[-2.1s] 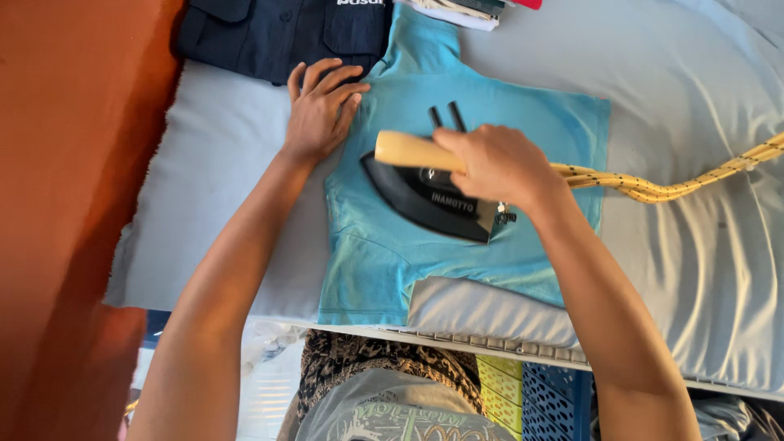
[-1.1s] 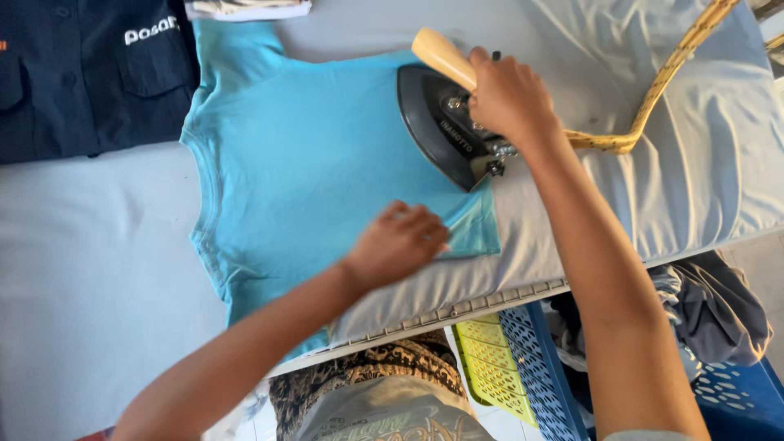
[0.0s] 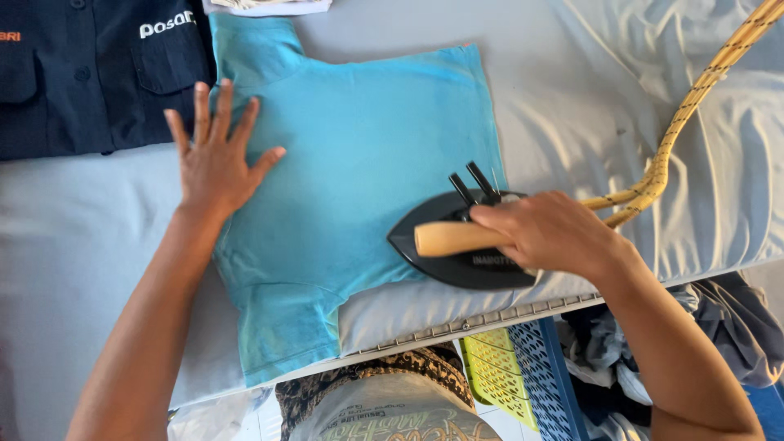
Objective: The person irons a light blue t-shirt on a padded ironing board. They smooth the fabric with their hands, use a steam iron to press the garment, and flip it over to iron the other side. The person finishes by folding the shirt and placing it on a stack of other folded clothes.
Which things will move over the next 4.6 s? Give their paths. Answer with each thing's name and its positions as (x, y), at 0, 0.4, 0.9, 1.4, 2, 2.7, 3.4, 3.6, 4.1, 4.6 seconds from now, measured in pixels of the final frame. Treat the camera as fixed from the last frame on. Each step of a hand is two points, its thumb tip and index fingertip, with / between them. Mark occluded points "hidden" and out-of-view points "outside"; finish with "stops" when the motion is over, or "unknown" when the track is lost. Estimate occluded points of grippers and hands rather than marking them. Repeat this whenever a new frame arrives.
black steam iron with wooden handle: (468, 241) (483, 189) (486, 108) (468, 104) (369, 155) (337, 173) (308, 221) (357, 238) (498, 126) (461, 193)
light blue t-shirt with printed front: (349, 184) (350, 185) (367, 181) (367, 187) (347, 195) (356, 211) (338, 182) (343, 175) (359, 169) (350, 171)
left hand: (284, 152)/(260, 103) (275, 150)/(249, 102) (273, 147)/(236, 103) (260, 139)/(217, 96) (233, 137)/(202, 92) (214, 133)/(196, 106) (201, 157)/(151, 127) (282, 171)/(242, 121) (325, 184)/(301, 137) (334, 192)/(299, 139)
right hand: (501, 241)/(480, 215) (516, 174)/(527, 152) (512, 95)/(514, 58) (500, 81)/(506, 56) (388, 127)/(390, 105) (354, 150)/(340, 125) (327, 188)/(312, 175) (391, 207)/(372, 185) (523, 112)/(542, 89) (490, 171)/(499, 157)

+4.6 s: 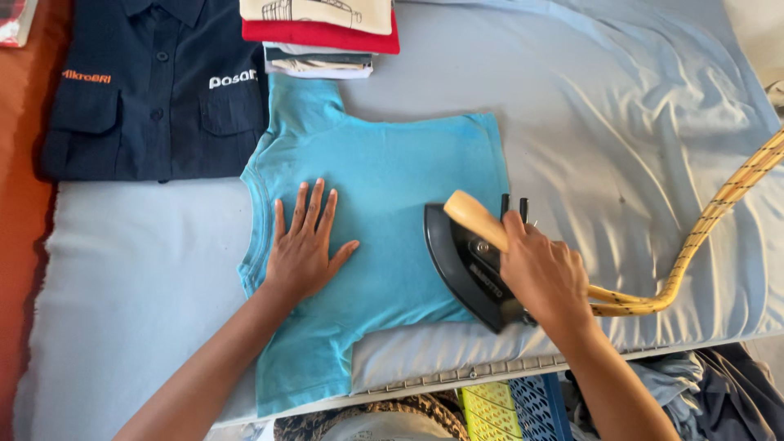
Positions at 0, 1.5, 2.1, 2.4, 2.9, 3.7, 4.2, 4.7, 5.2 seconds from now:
black steam iron with wooden handle: (478, 262) (385, 194) (366, 265) (322, 205) (352, 302) (478, 206) (487, 294) (516, 167) (583, 161)
light blue t-shirt with printed front: (374, 227) (366, 233) (371, 230) (375, 243) (375, 235) (377, 218) (376, 223) (375, 228) (369, 229)
left hand: (355, 245)/(330, 193) (313, 224)/(300, 183) (250, 207)/(249, 173) (235, 201)/(235, 171) (281, 224)/(288, 197) (339, 230)/(315, 176) unknown
right hand: (509, 245)/(518, 233) (409, 178)/(401, 145) (388, 243)/(376, 219) (337, 175)/(323, 151) (371, 287)/(347, 270) (508, 198)/(508, 162) (521, 288)/(516, 265) (553, 152)/(557, 130) (571, 134)/(608, 84)

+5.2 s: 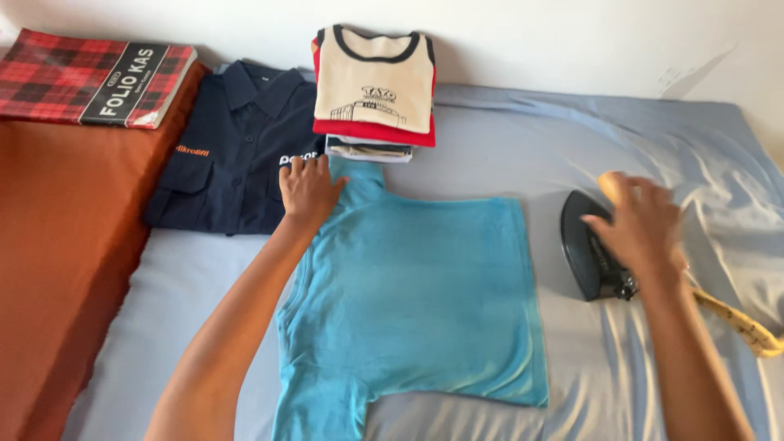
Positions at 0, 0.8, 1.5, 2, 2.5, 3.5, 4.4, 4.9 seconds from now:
black steam iron with wooden handle: (600, 245) (614, 233) stops
light blue t-shirt with printed front: (404, 300) (415, 231) (428, 283) (424, 302) (421, 306) (429, 296) (441, 297) (439, 303)
left hand: (344, 184)/(320, 169) (295, 84)/(289, 84) (308, 392)/(315, 378) (300, 440)/(314, 410) (367, 169)/(340, 168) (387, 204)/(384, 175) (425, 299)/(421, 251) (397, 361)/(392, 308)
right hand: (585, 222)/(613, 182) (563, 149)/(578, 129) (569, 353)/(555, 344) (565, 398)/(548, 387) (436, 205)/(440, 200) (470, 185)/(475, 174) (538, 310)/(568, 300) (560, 341)/(593, 332)

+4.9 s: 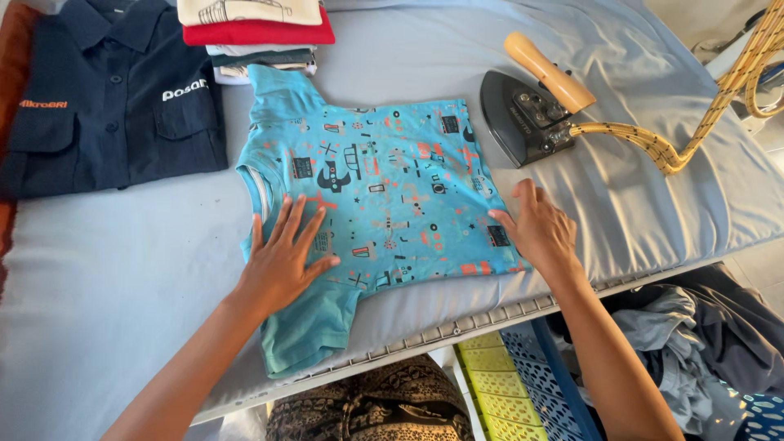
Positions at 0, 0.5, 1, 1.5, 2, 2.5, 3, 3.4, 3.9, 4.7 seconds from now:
black steam iron with wooden handle: (530, 110) (530, 110) (530, 110) (530, 110) (522, 103) (515, 120) (472, 135) (446, 163) (408, 150) (339, 144)
light blue t-shirt with printed front: (371, 200) (379, 185) (384, 192) (374, 184) (367, 193) (382, 184) (387, 195) (388, 193) (379, 193) (381, 199)
left hand: (337, 262)/(324, 213) (328, 326)/(319, 313) (459, 105)/(459, 80) (473, 71)/(464, 65) (440, 185)/(425, 132) (393, 165)/(385, 128) (322, 137)/(316, 102) (305, 129)/(299, 96) (301, 125)/(295, 91) (273, 74)/(249, 77)
right hand: (491, 213)/(519, 198) (524, 269)/(518, 253) (515, 240)/(529, 218) (523, 243)/(527, 226) (533, 80)/(557, 55) (534, 95)/(549, 71) (492, 108)/(498, 95) (466, 135)/(458, 111) (428, 124)/(423, 106) (329, 99)/(346, 89)

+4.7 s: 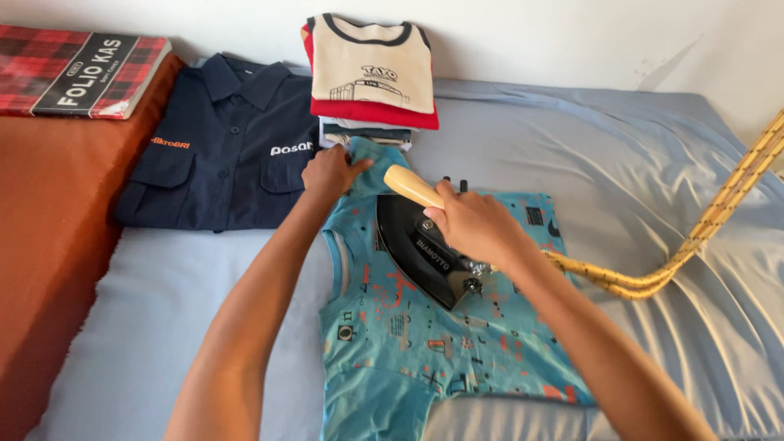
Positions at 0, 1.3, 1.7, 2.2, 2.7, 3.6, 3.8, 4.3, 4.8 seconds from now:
black steam iron with wooden handle: (425, 245) (410, 221) (419, 269) (417, 275) (435, 276) (411, 320) (419, 338) (431, 389) (490, 313)
light blue t-shirt with printed front: (447, 294) (445, 297) (457, 300) (445, 293) (446, 296) (444, 316) (442, 317) (451, 302) (449, 300)
left hand: (368, 164)/(344, 163) (340, 217)/(326, 209) (337, 218)/(323, 215) (331, 219)/(322, 216) (348, 318)/(320, 301) outside outside (342, 322)/(319, 291) (337, 337)/(330, 263)
right hand: (428, 208)/(444, 199) (408, 192)/(421, 176) (441, 246)/(433, 216) (436, 256)/(419, 232) (459, 254)/(450, 231) (440, 301)/(425, 280) (442, 323)/(422, 300) (459, 388)/(423, 367) (515, 293)/(513, 265)

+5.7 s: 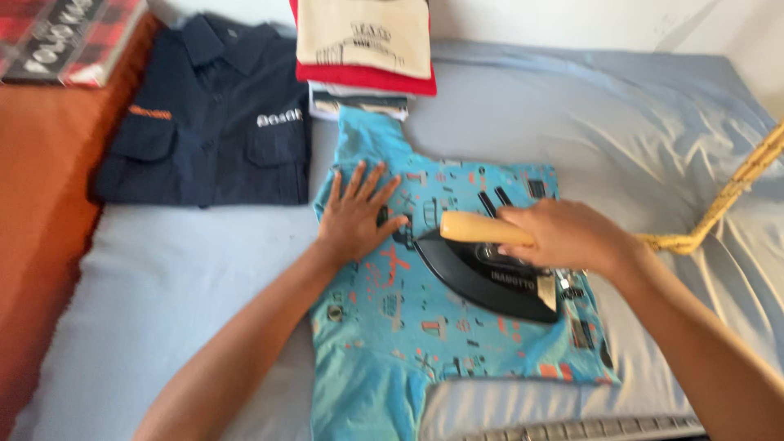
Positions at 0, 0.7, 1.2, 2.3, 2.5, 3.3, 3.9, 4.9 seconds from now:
black steam iron with wooden handle: (492, 266) (469, 243) (534, 285) (557, 242) (558, 239) (552, 286) (583, 281) (523, 271)
light blue t-shirt with printed front: (447, 272) (450, 274) (464, 274) (462, 265) (479, 276) (459, 271) (451, 271) (457, 275)
left hand: (407, 220)/(397, 174) (396, 207)/(380, 161) (424, 257)/(429, 208) (610, 384)/(612, 365) (616, 395)/(618, 386) (393, 248)/(398, 207) (395, 242)/(399, 207) (361, 230)/(379, 208)
right hand: (508, 251)/(513, 226) (498, 230)/(485, 201) (575, 265)/(567, 238) (592, 225)/(573, 206) (586, 226)/(572, 204) (582, 281)/(565, 261) (617, 274)/(623, 241) (554, 259)/(561, 237)

